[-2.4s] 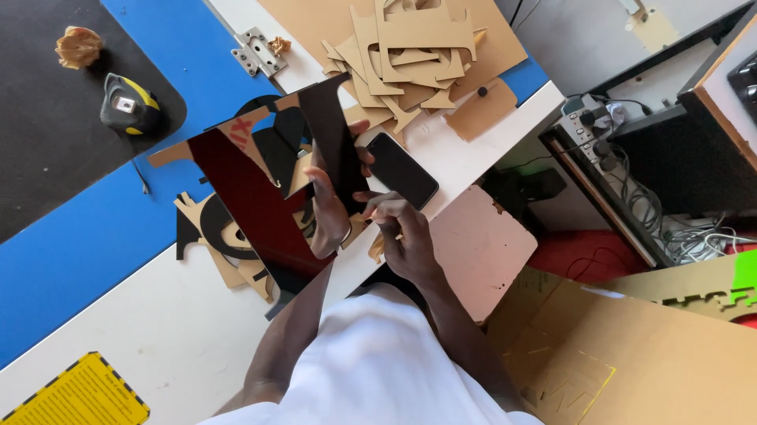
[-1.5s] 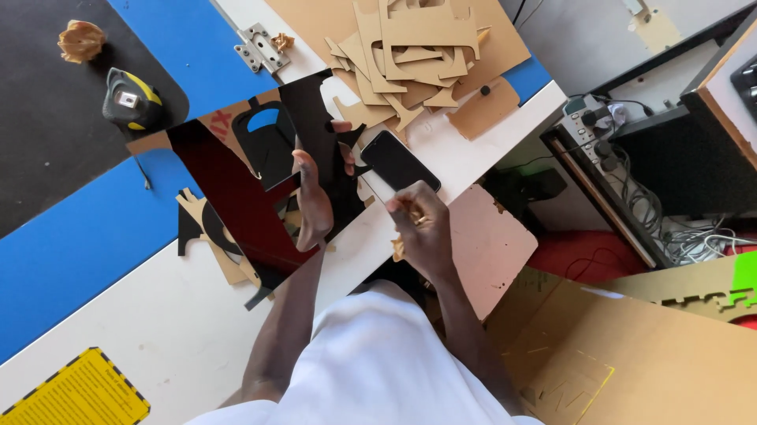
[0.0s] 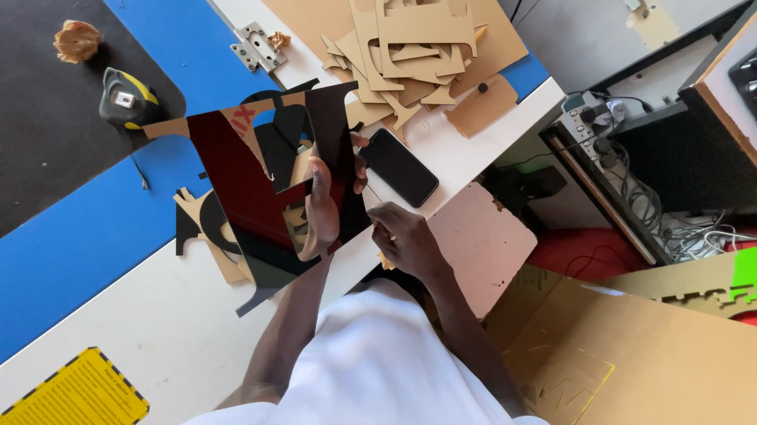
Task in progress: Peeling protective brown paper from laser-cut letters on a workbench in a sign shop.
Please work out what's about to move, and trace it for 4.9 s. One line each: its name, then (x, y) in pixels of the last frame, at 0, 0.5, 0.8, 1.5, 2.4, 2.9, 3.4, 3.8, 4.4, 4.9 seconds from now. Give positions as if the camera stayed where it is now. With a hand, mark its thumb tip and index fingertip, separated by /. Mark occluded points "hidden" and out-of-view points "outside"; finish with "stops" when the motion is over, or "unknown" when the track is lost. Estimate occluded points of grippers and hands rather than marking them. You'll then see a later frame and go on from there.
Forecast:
black acrylic letter H with brown paper backing: (279, 195) (284, 195) (288, 196) (303, 221) (280, 202) (341, 191) (357, 208) (356, 208) (355, 217) (345, 204)
crumpled wad of peeled brown paper: (387, 254) (387, 254) (389, 255) (390, 248) (416, 242) (419, 241) (391, 241) (402, 223) (432, 219) (426, 225)
left hand: (308, 163)/(352, 142) (311, 162)/(355, 146) (316, 165)/(362, 147) (330, 195)/(366, 155) (317, 171)/(341, 140) (385, 196)/(365, 135) (399, 210)/(377, 145) (389, 205)/(380, 160) (402, 208)/(412, 197) (348, 182)/(394, 160)
right hand: (377, 222)/(364, 217) (379, 222)/(369, 221) (379, 222)/(369, 219) (377, 210)/(378, 211) (421, 199)/(426, 199) (418, 196)/(417, 206) (365, 194)/(362, 203) (390, 187)/(388, 195) (450, 177)/(447, 186) (435, 176)/(452, 176)

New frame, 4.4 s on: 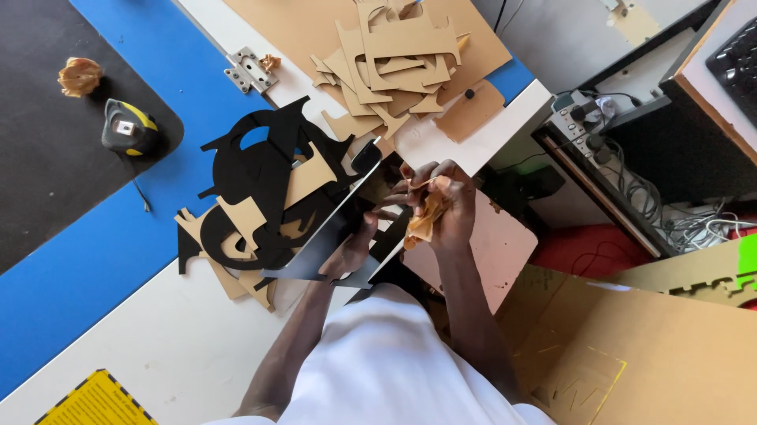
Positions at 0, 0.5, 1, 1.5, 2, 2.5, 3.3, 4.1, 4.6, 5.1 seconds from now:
black acrylic letter H with brown paper backing: (349, 224) (337, 212) (344, 224) (343, 225) (338, 225) (334, 228) (335, 230) (329, 220) (326, 227) (325, 227)
crumpled wad of peeled brown paper: (423, 222) (418, 228) (410, 206) (410, 200) (413, 217) (412, 217) (411, 220) (410, 231) (409, 238) (409, 239)
left hand: (393, 213)/(404, 202) (337, 191)/(382, 167) (378, 202)/(391, 189) (385, 193)/(394, 204) (356, 200)/(392, 182) (358, 205)/(389, 179) (371, 200)/(399, 200) (333, 181)/(376, 168) (337, 186)/(381, 181) (339, 184)/(381, 182)
right hand: (437, 180)/(436, 189) (422, 180)/(440, 179) (403, 168)/(393, 164) (417, 169)/(403, 174) (414, 178)/(411, 187) (419, 171)/(418, 175) (407, 174)/(403, 170) (399, 189)/(396, 187) (392, 197)/(393, 194) (390, 201)/(392, 199)

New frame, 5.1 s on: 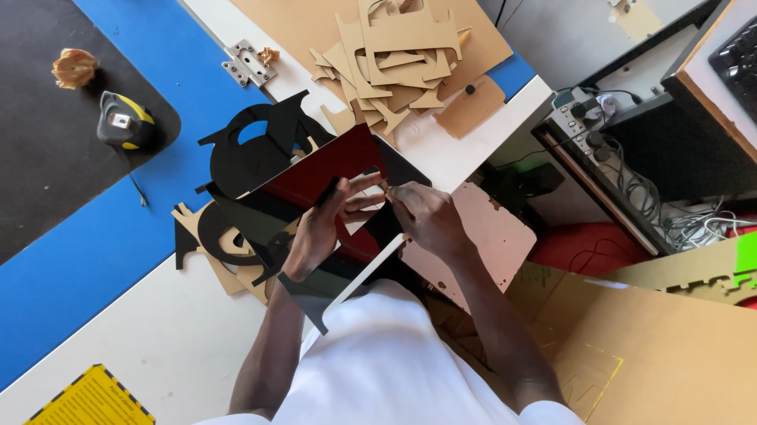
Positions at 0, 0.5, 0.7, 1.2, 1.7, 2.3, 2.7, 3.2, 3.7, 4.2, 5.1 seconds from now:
black acrylic letter H with brown paper backing: (323, 223) (324, 223) (321, 223) (327, 223) (331, 223) (322, 225) (319, 227) (340, 232) (360, 234) (366, 240) (355, 243)
crumpled wad of peeled brown paper: (407, 235) hidden hidden hidden (411, 227) (409, 233) (406, 236) (413, 224) (424, 214) (428, 208) (416, 213)
left hand: (337, 180)/(379, 177) (344, 175)/(379, 167) (346, 174)/(375, 169) (350, 181)/(378, 172) (357, 181)/(383, 168) (349, 189)/(379, 180) (341, 194)/(373, 184) (360, 214)/(378, 201) (392, 232)/(393, 173) (399, 247)/(401, 186) (378, 247)/(383, 234)
right hand: (388, 197)/(390, 195) (388, 194)/(389, 192) (387, 195)/(390, 195) (387, 195)/(392, 199) (405, 192)/(406, 194) (402, 190)/(384, 186) (387, 200)/(381, 195) (422, 175)/(409, 187) (418, 173)/(426, 156) (417, 167)/(416, 159) (411, 169)/(408, 161)

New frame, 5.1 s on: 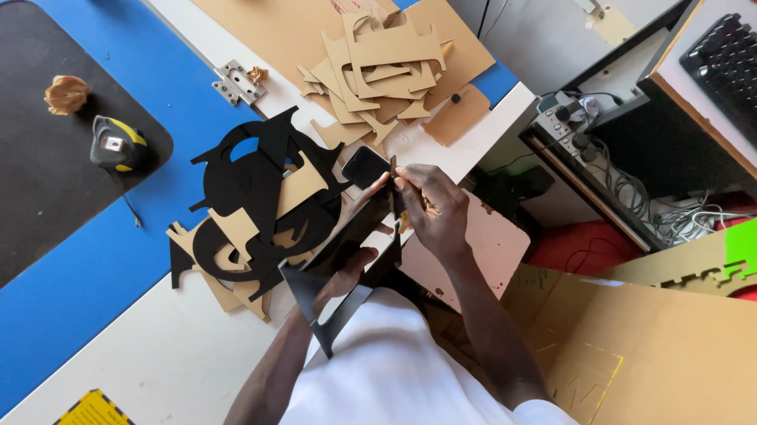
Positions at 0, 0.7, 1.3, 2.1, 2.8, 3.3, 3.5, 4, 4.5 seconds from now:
black acrylic letter H with brown paper backing: (350, 253) (359, 241) (318, 230) (312, 157) (285, 185) stops
crumpled wad of peeled brown paper: (406, 220) (417, 224) (421, 227) (379, 235) (373, 216) (400, 194) (400, 211) (383, 210) (325, 130)
left hand: (372, 256)/(377, 243) (383, 234)/(392, 194) (321, 202)/(331, 191) (312, 198)/(298, 171) (344, 223)/(363, 189) (375, 195)/(384, 175) (391, 216)/(396, 195) (376, 221)/(370, 195) (325, 209)/(318, 189)
right hand: (399, 178)/(396, 170) (418, 184)/(417, 185) (421, 183)/(432, 167) (359, 189)/(367, 195) (389, 165)/(377, 165) (395, 196)/(397, 205) (405, 189)/(403, 209) (394, 182)/(384, 184) (348, 105)/(332, 104)

